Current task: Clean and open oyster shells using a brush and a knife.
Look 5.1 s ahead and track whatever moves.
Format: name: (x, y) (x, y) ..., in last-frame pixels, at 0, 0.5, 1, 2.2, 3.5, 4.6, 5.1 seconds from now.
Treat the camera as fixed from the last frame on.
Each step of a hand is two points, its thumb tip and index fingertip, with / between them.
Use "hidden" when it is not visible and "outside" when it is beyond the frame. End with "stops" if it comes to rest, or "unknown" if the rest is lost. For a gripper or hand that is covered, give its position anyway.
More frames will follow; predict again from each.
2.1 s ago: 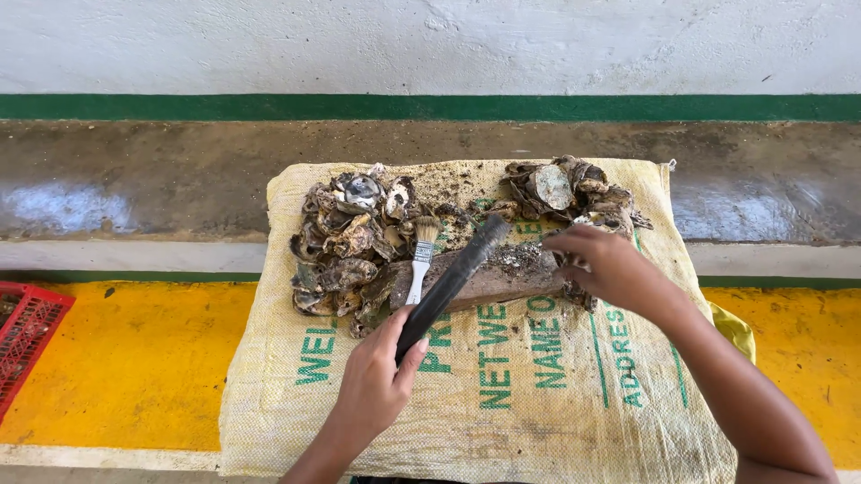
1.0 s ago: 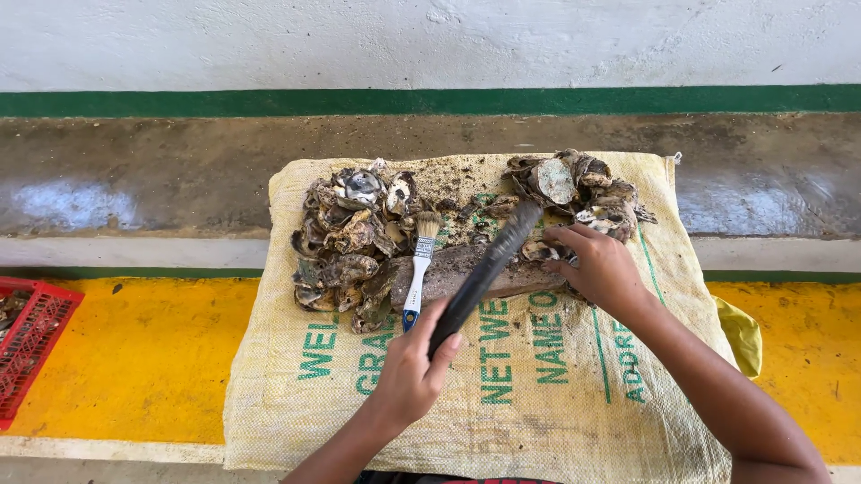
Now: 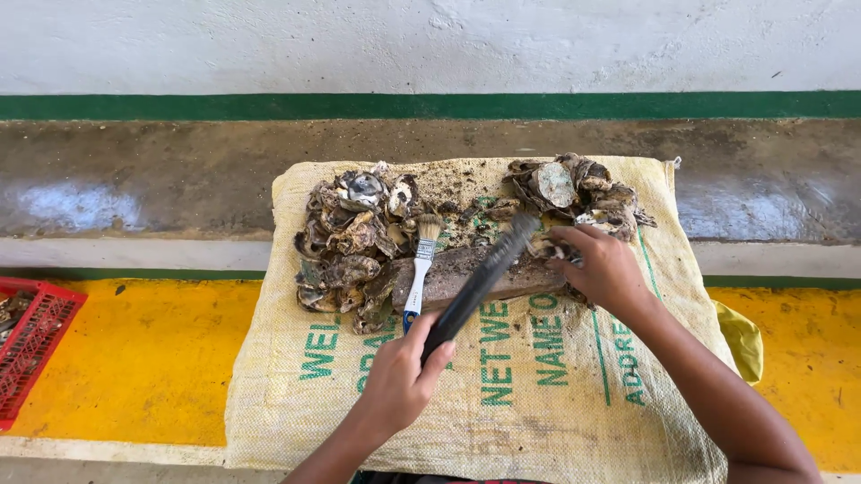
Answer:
black rod tool with metal spike: (474, 292) (494, 369) stops
white and blue paintbrush: (421, 272) (420, 270) (431, 243) (512, 217) (514, 229) (486, 209) (482, 204)
brown oyster shell: (545, 246) (574, 235) (530, 217) (539, 185) (541, 185) (535, 198) (533, 212)
left hand: (451, 343)/(449, 317) (422, 322)/(405, 292) (444, 246)/(438, 236) (522, 240)/(518, 229) (523, 249)/(516, 245) (500, 220)/(489, 216) (494, 209)/(482, 204)
right hand: (552, 263)/(554, 232) (571, 247)/(579, 226) (542, 218)/(532, 193) (552, 189)/(546, 159) (562, 187)/(553, 162) (528, 220)/(532, 174) (538, 210)/(530, 198)

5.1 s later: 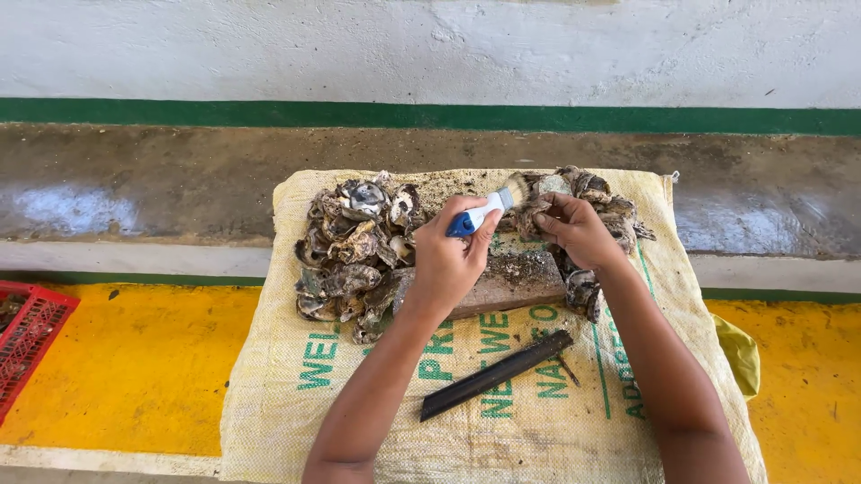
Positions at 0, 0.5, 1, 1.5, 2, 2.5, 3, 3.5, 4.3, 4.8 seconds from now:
white and blue paintbrush: (487, 208) (504, 227) (497, 234) (501, 218) (499, 219) (476, 213) (494, 217) (490, 218) (488, 226) (476, 218)
brown oyster shell: (534, 218) (552, 204) (544, 206) (546, 204) (535, 206) (543, 200) (538, 201) (542, 194) (532, 224) (525, 218)
left hand: (498, 213)/(487, 208) (512, 234)/(508, 229) (509, 239)/(503, 238) (507, 222)/(499, 219) (513, 227)/(503, 228) (490, 217)/(483, 218) (511, 226)/(498, 222) (499, 219)/(493, 218) (492, 224)/(484, 217) (480, 218)/(474, 220)
right hand: (539, 216)/(531, 204) (560, 198)/(553, 190) (551, 200)/(540, 187) (559, 195)/(534, 190) (551, 198)/(535, 191) (560, 188)/(543, 181) (548, 196)/(543, 194) (563, 186)/(536, 178) (533, 208)/(514, 213) (523, 230)/(511, 209)

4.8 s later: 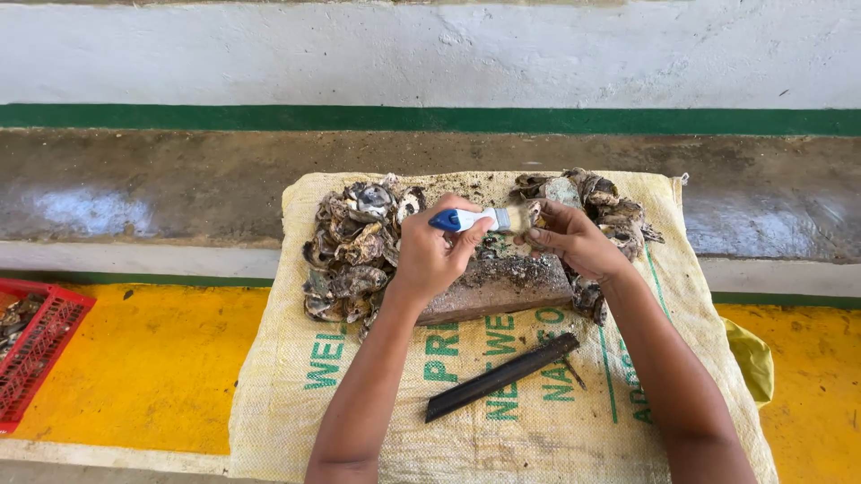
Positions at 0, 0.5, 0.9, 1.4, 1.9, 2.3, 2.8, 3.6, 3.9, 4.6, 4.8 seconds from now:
black rod tool with metal spike: (503, 376) (503, 376) (503, 376) (503, 376) (503, 376) (503, 376) (503, 376) (507, 376) (509, 361) (459, 257) (494, 187)
white and blue paintbrush: (484, 219) (496, 219) (477, 205) (452, 208) (338, 193) (396, 206) (443, 271) stops
brown oyster shell: (534, 219) (534, 218) (546, 216) (530, 220) (399, 224) (402, 227) stops
hollow tan oyster shell: (600, 191) (600, 191) (600, 191) (600, 191) (600, 191) (600, 191) (600, 191) (613, 198) (625, 209) (567, 247) (549, 258)
left hand: (488, 219)/(482, 221) (516, 235)/(502, 222) (471, 196)/(470, 203) (444, 199)/(445, 198) (352, 192)/(340, 187) (400, 205)/(389, 199) (430, 308)/(447, 297) (487, 407)/(476, 374) (481, 397)/(473, 379) (449, 320)/(439, 314) (493, 266)/(484, 252)
right hand: (532, 231)/(519, 210) (523, 240)/(523, 221) (532, 227)/(532, 216) (521, 235)/(514, 217) (425, 220)/(397, 212) (470, 222)/(450, 201) (623, 185)/(590, 174) (605, 205)/(607, 192) (617, 214)/(608, 197) (564, 275)/(556, 211) (554, 275)/(548, 243)

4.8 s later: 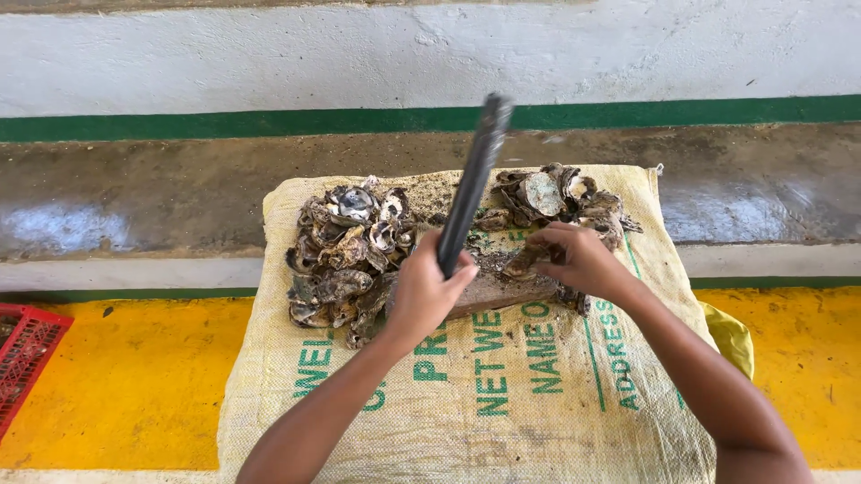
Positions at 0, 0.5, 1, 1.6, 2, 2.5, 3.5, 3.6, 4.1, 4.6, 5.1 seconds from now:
black rod tool with metal spike: (471, 188) (551, 163) (474, 119) (466, 128) (497, 215) (487, 293) (493, 294) (490, 292) (491, 293) (469, 287) (484, 372)
hollow tan oyster shell: (527, 257) (530, 261) (551, 251) (551, 248) (553, 249) (548, 252) (548, 248) (547, 245) (546, 248) (547, 247) (539, 261)
left hand: (474, 268)/(464, 254) (529, 241)/(511, 227) (513, 199)/(494, 187) (492, 198)/(473, 182) (476, 268)/(463, 249) (466, 338)/(456, 304) (474, 350)/(462, 304) (473, 350)/(460, 301) (471, 347)/(461, 298) (458, 350)/(449, 311) (419, 324)/(394, 289)
right hand: (536, 272)/(527, 242) (540, 275)/(533, 245) (566, 248)/(558, 236) (560, 252)/(566, 241) (561, 247)/(559, 232) (557, 249)/(554, 235) (549, 249)/(549, 237) (549, 247)/(551, 240) (546, 248)/(548, 238) (555, 243)/(556, 232) (546, 303)/(549, 267)

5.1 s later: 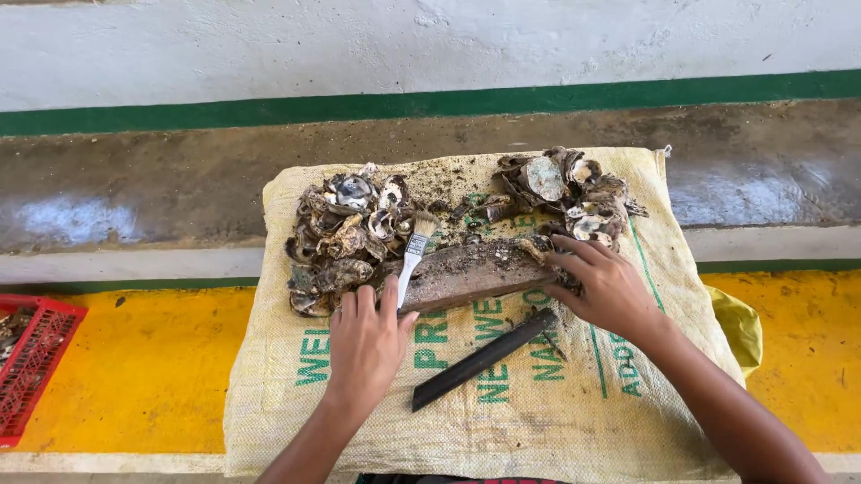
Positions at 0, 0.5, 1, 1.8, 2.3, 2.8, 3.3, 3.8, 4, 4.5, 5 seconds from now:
white and blue paintbrush: (409, 269) (424, 247) (464, 230) (482, 233) (467, 230) (469, 228) (485, 229) (500, 230) (469, 221) (454, 215) (449, 212)
hollow tan oyster shell: (537, 250) (546, 210) (522, 202) (527, 198) (528, 196) (527, 197) (516, 201) (525, 198) (517, 208) stops
left hand: (417, 316)/(392, 281) (423, 260)/(422, 240) (480, 245)/(473, 224) (496, 235)/(493, 230) (485, 232)/(480, 226) (488, 239)/(481, 233) (501, 239)/(492, 226) (502, 246)/(503, 234) (476, 228)/(476, 216) (468, 229)/(468, 221) (461, 212)/(459, 206)
right hand: (545, 292)/(548, 256) (557, 223)/(549, 188) (540, 200)/(520, 190) (536, 200)/(524, 179) (544, 197)/(530, 182) (539, 201)/(527, 182) (530, 203)/(520, 196) (525, 208)/(520, 180) (527, 209)/(518, 183) (527, 215)/(512, 198) (512, 225)/(517, 195)

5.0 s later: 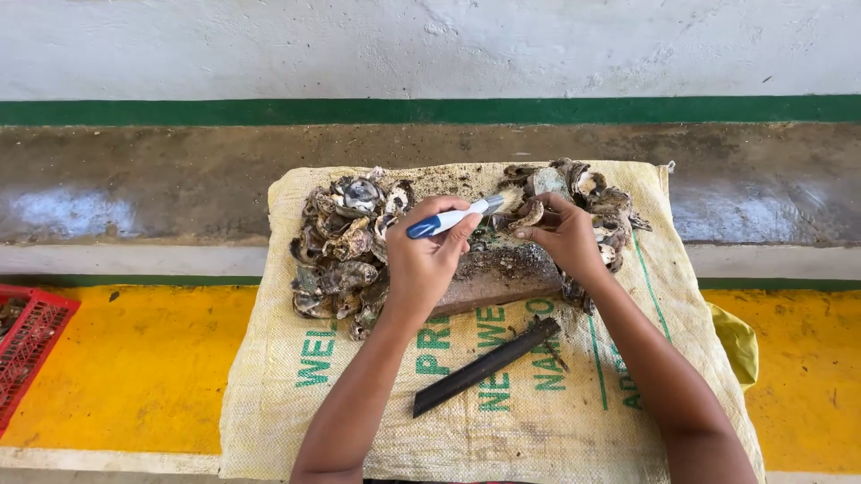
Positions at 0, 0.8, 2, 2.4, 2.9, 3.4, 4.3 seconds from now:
white and blue paintbrush: (464, 215) (489, 231) (495, 230) (476, 220) (494, 237) (468, 234) (454, 225)
hollow tan oyster shell: (525, 215) (530, 218) (536, 210) (537, 208) (540, 207) (519, 223) (506, 230)
left hand: (475, 215)/(473, 209) (496, 235)/(493, 233) (498, 228)/(498, 225) (491, 228)/(488, 225) (505, 250)/(502, 243) (477, 228)/(471, 232) (471, 227)/(456, 229)
right hand: (521, 231)/(527, 201) (542, 217)/(532, 219) (559, 201)/(530, 195) (566, 192)/(532, 191) (566, 193)/(545, 200) (520, 246)/(516, 196) (510, 260)/(507, 206)

